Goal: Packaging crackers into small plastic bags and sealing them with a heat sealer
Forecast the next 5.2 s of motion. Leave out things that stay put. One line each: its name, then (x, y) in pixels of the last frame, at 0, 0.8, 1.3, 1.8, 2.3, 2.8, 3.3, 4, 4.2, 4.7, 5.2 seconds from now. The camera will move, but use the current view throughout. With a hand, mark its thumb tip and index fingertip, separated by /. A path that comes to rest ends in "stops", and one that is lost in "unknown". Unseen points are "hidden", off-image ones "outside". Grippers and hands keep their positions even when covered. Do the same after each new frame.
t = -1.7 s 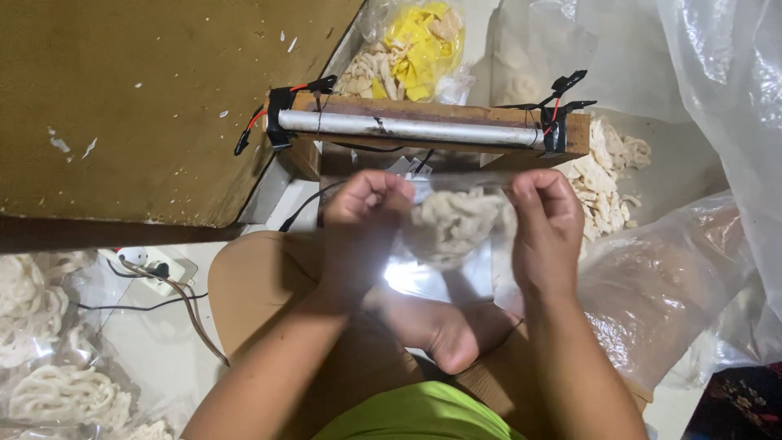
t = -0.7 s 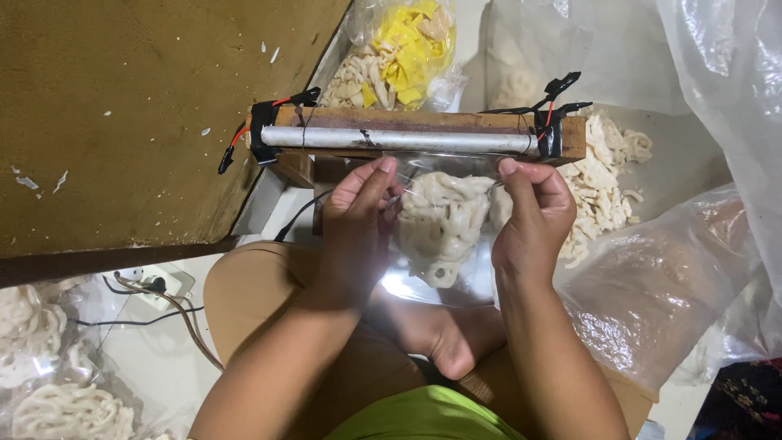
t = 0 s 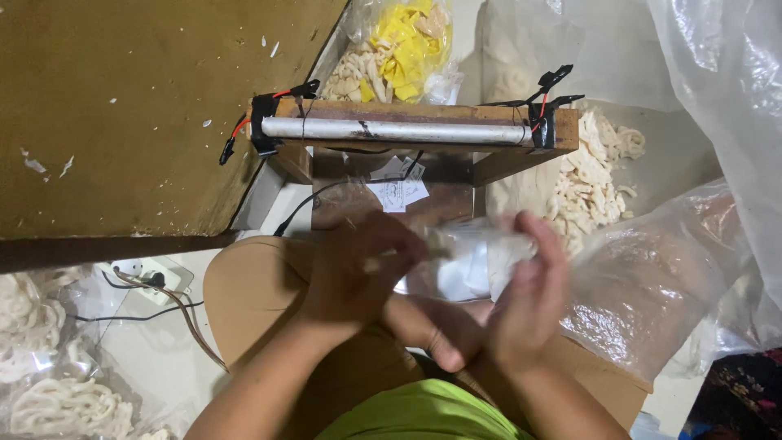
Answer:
small clear plastic bag: hidden hidden hidden (441, 259) (477, 340) (468, 263) stops
white lattice cracker: hidden hidden hidden hidden hidden hidden hidden hidden (579, 218) (584, 228) (564, 235)
left hand: (412, 255)/(417, 254) (91, 360)/(96, 361) (405, 240)/(423, 230) (392, 256)/(401, 252) (502, 333)/(490, 309) (448, 262)/(462, 235) (448, 254)/(458, 241) (445, 254)/(460, 243) (446, 254)/(462, 242) (444, 252)/(457, 262) (444, 254)/(458, 243)
right hand: (524, 267)/(530, 225) (523, 331)/(515, 324) (535, 326)/(536, 326) (529, 322)/(527, 320) (486, 328)/(494, 314) (575, 161)/(584, 146) (559, 162)/(558, 146) (593, 223)/(605, 219) (604, 227)/(606, 222) (615, 236)/(615, 225) (583, 247)/(586, 253)

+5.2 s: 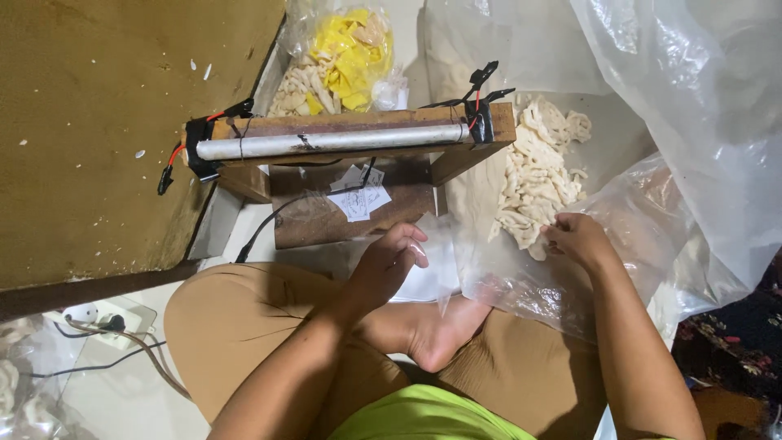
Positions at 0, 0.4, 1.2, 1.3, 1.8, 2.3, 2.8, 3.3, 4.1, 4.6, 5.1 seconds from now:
small clear plastic bag: (433, 259) (432, 257) (434, 258) (433, 257) (440, 255) (435, 260) (428, 264) (440, 267) (439, 254) (448, 264) (438, 283)
white lattice cracker: hidden hidden hidden hidden hidden hidden hidden hidden (527, 149) (542, 229) (453, 277)
left hand: (410, 251)/(423, 239) (413, 251)/(425, 239) (414, 253)/(427, 239) (413, 251)/(426, 237) (422, 251)/(431, 238) (417, 254)/(429, 241) (412, 250)/(424, 239) (421, 256)/(432, 243) (415, 246)/(430, 237) (428, 252)/(436, 257) (420, 256)/(433, 249)
right hand: (546, 228)/(550, 234) (557, 229)/(562, 213) (537, 211)/(547, 205) (534, 208)/(546, 200) (531, 219)/(527, 210) (522, 220)/(528, 212) (520, 205)/(521, 207) (542, 157)/(557, 144) (525, 147)/(536, 157) (570, 240)/(581, 225) (476, 304)/(482, 296)

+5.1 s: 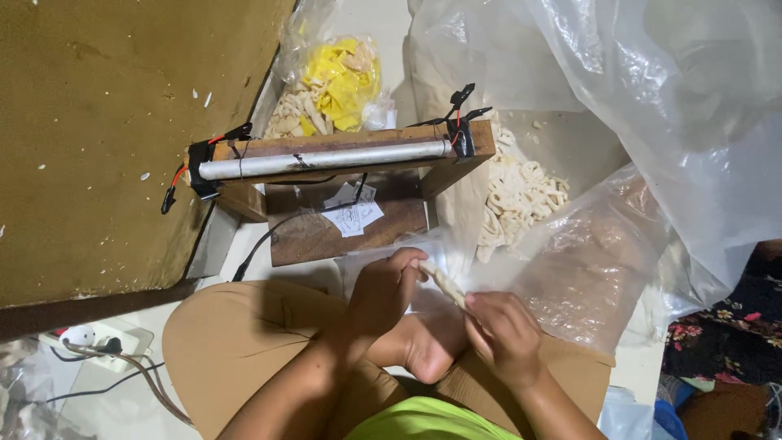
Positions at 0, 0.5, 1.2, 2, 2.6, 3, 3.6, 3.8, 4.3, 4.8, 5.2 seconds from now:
small clear plastic bag: (430, 291) (434, 294) (442, 321) (436, 295) (443, 339) (443, 346) (408, 359) (410, 360) (444, 355) (416, 317) (428, 337)
white lattice cracker: (444, 284) (453, 281) (435, 321) (430, 298) (433, 340) (436, 346) (396, 367) (398, 368) (434, 363) (416, 320) (416, 339)
white lattice cracker: hidden hidden hidden (525, 228) (502, 272) (512, 269) (448, 309) (460, 294) (505, 232) hidden hidden
white lattice cracker: hidden hidden hidden hidden hidden hidden hidden hidden hidden (498, 216) (511, 268)
left hand: (412, 265)/(423, 258) (432, 282)/(440, 263) (441, 330)/(448, 300) (425, 309)/(435, 280) (420, 354)/(443, 317) (422, 359)/(442, 319) (441, 356)/(433, 318) (438, 348)/(431, 303) (422, 366)/(438, 337) (418, 320)/(417, 287) (412, 344)/(422, 314)
right hand: (466, 309)/(471, 300) (466, 298)/(461, 276) (473, 308)/(472, 300) (548, 241)/(548, 227) (563, 278)/(546, 280) (552, 282)/(565, 276) (481, 314)/(487, 290) (490, 290)/(504, 267) (524, 221)/(530, 218) (502, 204)/(515, 195) (572, 286)/(572, 275)

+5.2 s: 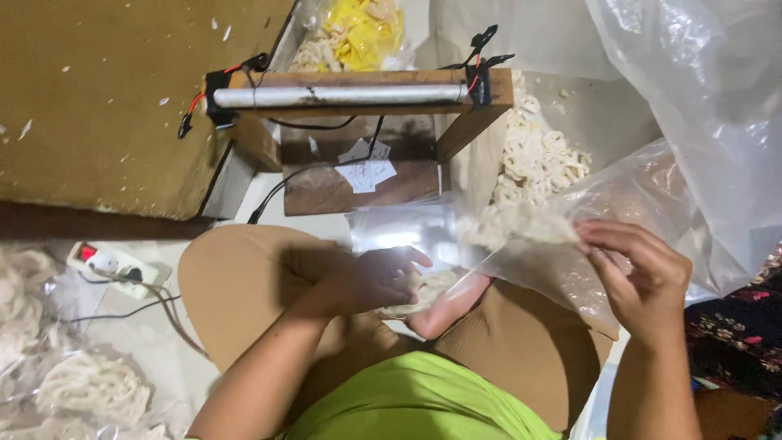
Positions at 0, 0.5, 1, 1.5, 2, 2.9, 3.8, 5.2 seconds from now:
small clear plastic bag: (430, 293) (440, 318) (432, 312) (425, 284) (422, 246) (398, 211) (397, 176) hidden
white lattice cracker: (418, 295) (408, 340) (417, 326) (419, 289) (417, 249) (396, 211) (399, 198) hidden
white lattice cracker: (519, 227) (449, 313) (431, 314) (427, 279) (421, 240) (401, 202) (386, 170) hidden
left hand: (414, 298)/(426, 271) (414, 349)/(426, 300) (432, 345)/(445, 308) (436, 334)/(427, 258) (369, 255)/(390, 248) (364, 219)/(358, 197) (347, 121)/(354, 127) (369, 217)/(377, 212)
right hand: (580, 248)/(581, 236) (501, 307)/(488, 295) (461, 322)/(453, 312) (465, 290)/(466, 279) (471, 267)/(476, 253) (444, 216)/(438, 206) (449, 114)/(453, 120) (484, 244)/(475, 258)

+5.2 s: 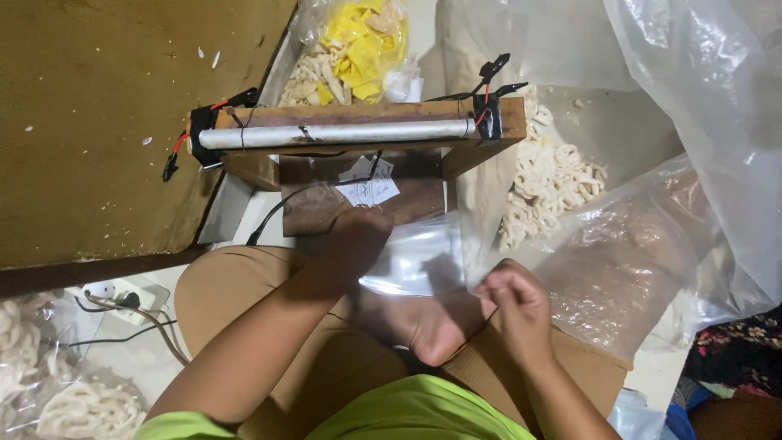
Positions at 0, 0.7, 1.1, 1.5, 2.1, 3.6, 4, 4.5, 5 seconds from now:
small clear plastic bag: (409, 254) (419, 322) (414, 276) (456, 264) (456, 313) (434, 313) (441, 311) (435, 346) (416, 343)
white lattice cracker: hidden hidden (537, 143) (563, 226) (453, 320) (431, 310) (433, 312) (425, 348) (399, 357)
white lattice cracker: hidden hidden hidden hidden hidden (523, 220) (565, 232) (484, 289) (440, 301)
left hand: (371, 233)/(379, 228) (416, 298)/(423, 273) (379, 268)/(392, 254) (442, 250)/(444, 251) (434, 341)/(465, 255) (428, 330)/(431, 308) (425, 333)/(426, 318) (425, 371)/(425, 344) (462, 316)/(433, 289)
right hand: (490, 276)/(481, 290) (467, 296)/(461, 291) (532, 150)/(557, 123) (603, 239)/(643, 210) (450, 348)/(458, 317) (525, 219)/(531, 200) (578, 248)/(606, 220) (507, 313)/(512, 279) (465, 326)/(466, 304)

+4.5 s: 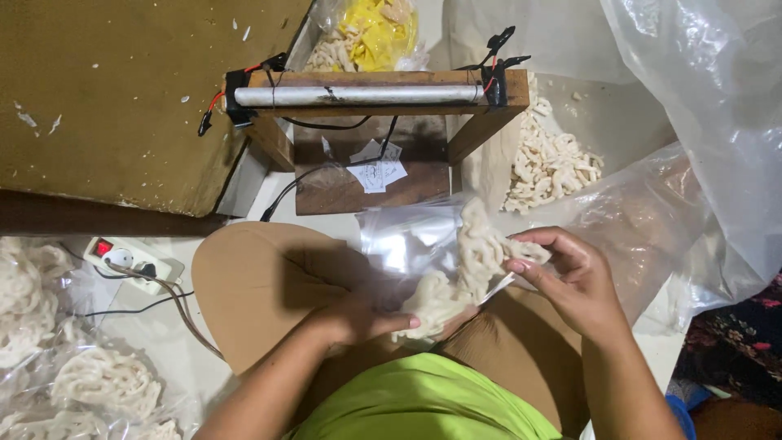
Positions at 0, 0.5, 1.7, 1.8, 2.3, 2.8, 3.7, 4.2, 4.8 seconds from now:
small clear plastic bag: (442, 303) (422, 312) (456, 296) (460, 313) (445, 314) (443, 314) (455, 336) (451, 368) (431, 274)
white lattice cracker: (433, 306) (406, 325) (430, 312) (434, 324) (427, 320) (427, 317) (442, 341) (442, 379) (420, 280)
white lattice cracker: (489, 251) (448, 261) (477, 291) (477, 310) (453, 318) (450, 316) (458, 337) (456, 378) (429, 271)
left hand: (433, 323)/(432, 304) (467, 284)/(439, 264) (444, 351)/(435, 294) (444, 358)/(439, 302) (441, 339)/(445, 306) (447, 330)/(450, 312) (451, 358)/(442, 326) (449, 367)/(466, 325) (391, 260)/(377, 283)
right hand: (510, 271)/(515, 240) (471, 285)/(472, 263) (504, 263)/(507, 255) (503, 278)/(503, 271) (468, 325)/(468, 310) (469, 315)/(474, 309) (503, 353)/(527, 338) (506, 365)/(523, 360) (488, 271)/(492, 265)

